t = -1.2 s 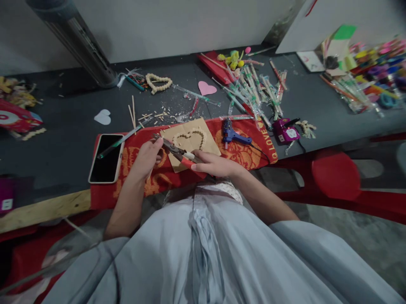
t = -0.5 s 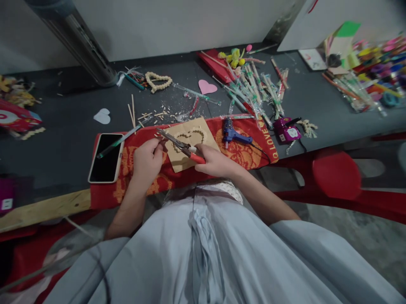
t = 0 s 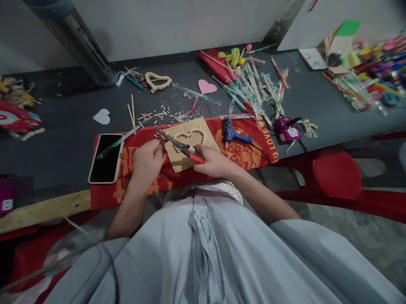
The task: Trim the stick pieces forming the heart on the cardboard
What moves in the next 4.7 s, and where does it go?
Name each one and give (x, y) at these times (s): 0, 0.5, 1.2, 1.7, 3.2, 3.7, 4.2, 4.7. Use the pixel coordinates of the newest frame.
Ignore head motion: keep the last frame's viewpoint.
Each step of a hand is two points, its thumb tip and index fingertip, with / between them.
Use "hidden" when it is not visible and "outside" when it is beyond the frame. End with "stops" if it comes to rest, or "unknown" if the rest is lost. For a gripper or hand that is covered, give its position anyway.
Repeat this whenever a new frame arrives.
right hand: (195, 166)/(196, 160) (194, 166)/(194, 159) (193, 166)/(195, 160) (195, 166)/(195, 157) (195, 168)/(196, 161) (198, 166)/(192, 150) (195, 166)/(196, 158) (196, 168)/(195, 159)

